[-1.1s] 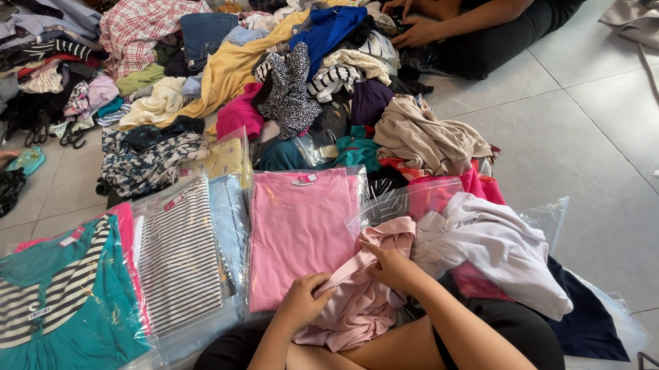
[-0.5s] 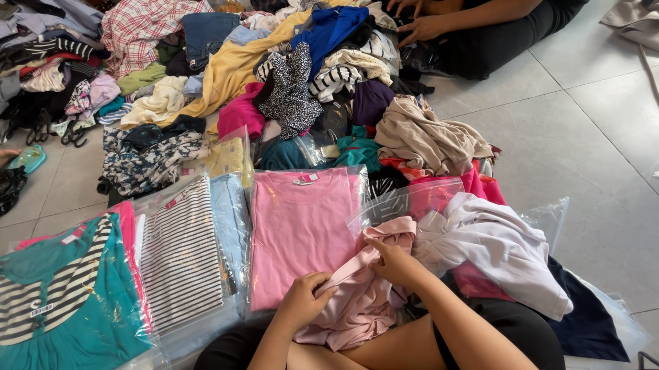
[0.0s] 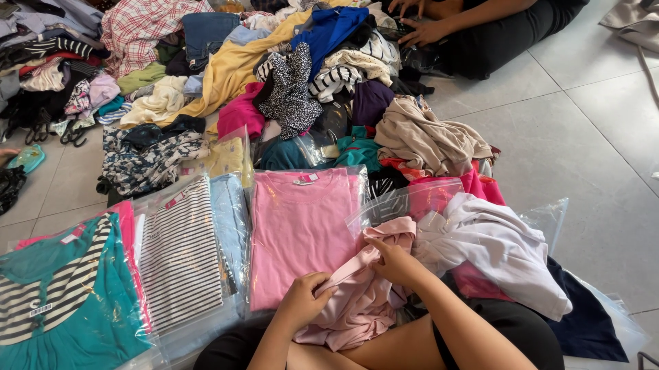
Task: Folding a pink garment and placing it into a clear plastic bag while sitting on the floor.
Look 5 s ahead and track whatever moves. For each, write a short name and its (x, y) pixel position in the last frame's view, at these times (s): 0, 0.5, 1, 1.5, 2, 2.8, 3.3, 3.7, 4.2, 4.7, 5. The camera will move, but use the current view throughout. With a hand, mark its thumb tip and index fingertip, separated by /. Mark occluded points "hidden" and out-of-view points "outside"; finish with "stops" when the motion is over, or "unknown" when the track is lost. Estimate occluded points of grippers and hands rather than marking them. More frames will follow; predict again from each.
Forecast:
pale pink garment: (357, 291) (358, 290) (358, 291) (359, 292) (359, 293) (353, 304) (352, 307) (353, 311) (354, 306) (353, 299) (362, 307)
left hand: (333, 291)/(333, 283) (332, 291)/(333, 283) (332, 290)/(333, 283) (332, 290)/(331, 280) (332, 286)/(340, 283) (324, 289)/(319, 282) (325, 291)/(321, 285) (326, 299)/(321, 292) (331, 292)/(326, 288) (305, 288)/(308, 284) (333, 301)/(334, 295)
right hand: (374, 267)/(367, 239) (374, 267)/(367, 238) (375, 266)/(368, 238) (382, 260)/(375, 232) (379, 263)/(375, 253) (374, 287)/(377, 283) (376, 286)/(378, 284) (379, 290)/(380, 287) (387, 286)/(382, 271) (397, 263)/(395, 245) (368, 300)/(359, 271)

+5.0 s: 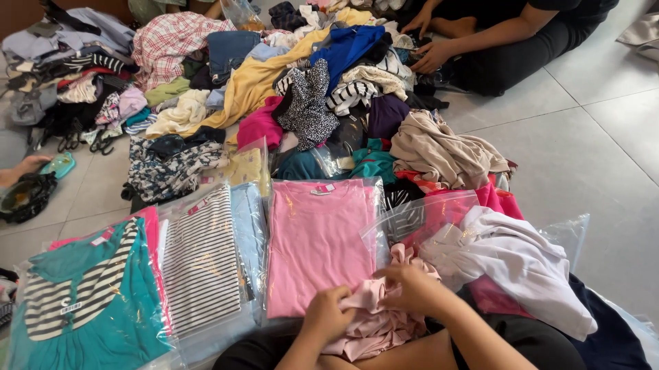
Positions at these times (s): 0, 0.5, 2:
left hand: (350, 308)/(351, 302) (344, 305)/(339, 306) (349, 309)/(338, 305)
right hand: (385, 307)/(376, 278) (377, 299)/(369, 292) (385, 286)/(377, 275)

